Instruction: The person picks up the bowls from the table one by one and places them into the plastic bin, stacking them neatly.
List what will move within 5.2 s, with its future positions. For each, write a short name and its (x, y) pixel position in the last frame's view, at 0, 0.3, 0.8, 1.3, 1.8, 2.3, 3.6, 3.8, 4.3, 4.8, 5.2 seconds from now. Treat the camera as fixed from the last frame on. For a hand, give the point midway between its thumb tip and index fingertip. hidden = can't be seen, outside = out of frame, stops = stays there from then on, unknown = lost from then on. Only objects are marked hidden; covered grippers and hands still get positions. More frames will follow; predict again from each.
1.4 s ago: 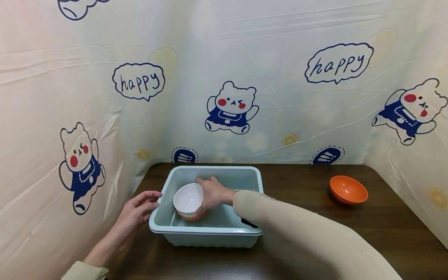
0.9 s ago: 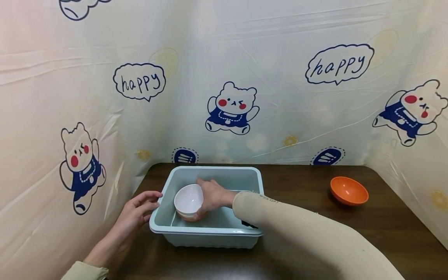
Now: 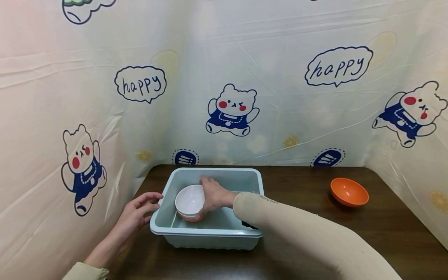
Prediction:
right hand: (190, 200) (191, 199) (190, 196) (190, 190) (192, 196) (206, 199) (253, 200) (260, 202) (273, 209) (293, 204) (315, 201)

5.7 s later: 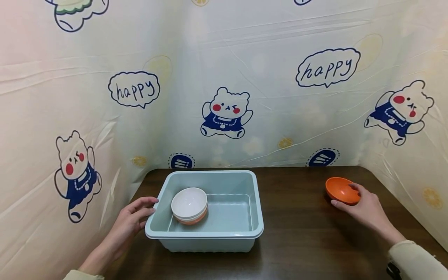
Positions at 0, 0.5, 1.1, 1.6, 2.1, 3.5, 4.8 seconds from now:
orange bowl: (343, 191) (343, 191) (343, 190) (343, 191) (343, 191) (336, 192) (326, 193)
right hand: (337, 193) (344, 191) (343, 189) (342, 189) (341, 190) (334, 190) (323, 192)

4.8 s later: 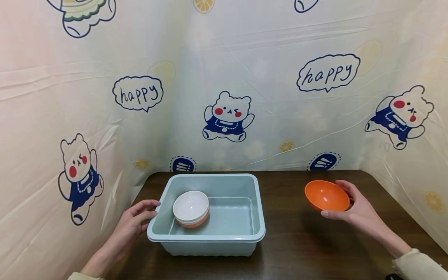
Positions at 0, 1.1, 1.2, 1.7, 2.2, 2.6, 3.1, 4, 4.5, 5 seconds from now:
orange bowl: (327, 197) (308, 199) (306, 198) (296, 198) (286, 197) (274, 196) (261, 192) (238, 189) (221, 187) (207, 181)
right hand: (324, 196) (304, 197) (302, 196) (292, 195) (282, 194) (270, 194) (256, 191) (232, 186) (215, 183) (203, 178)

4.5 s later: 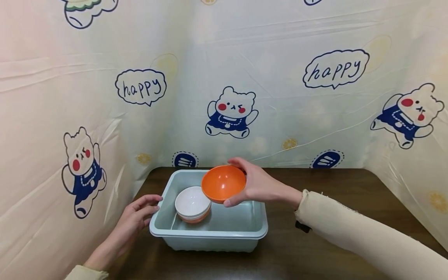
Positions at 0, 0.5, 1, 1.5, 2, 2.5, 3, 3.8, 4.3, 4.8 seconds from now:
orange bowl: (224, 184) (210, 177) (199, 177) (192, 175) (191, 180) (187, 186) (187, 191) (188, 196) stops
right hand: (218, 179) (206, 174) (195, 173) (188, 172) (187, 176) (184, 183) (184, 188) (184, 193) (185, 196) (185, 197)

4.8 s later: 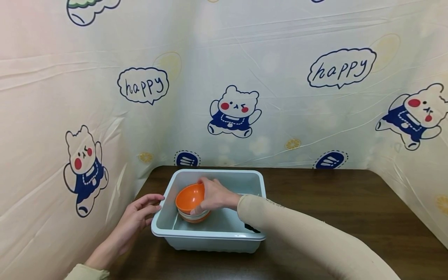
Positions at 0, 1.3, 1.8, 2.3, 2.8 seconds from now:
left hand: (155, 201) (155, 201) (155, 201) (155, 201) (152, 191)
right hand: (187, 197) (190, 190) (195, 192) (236, 209) (285, 219)

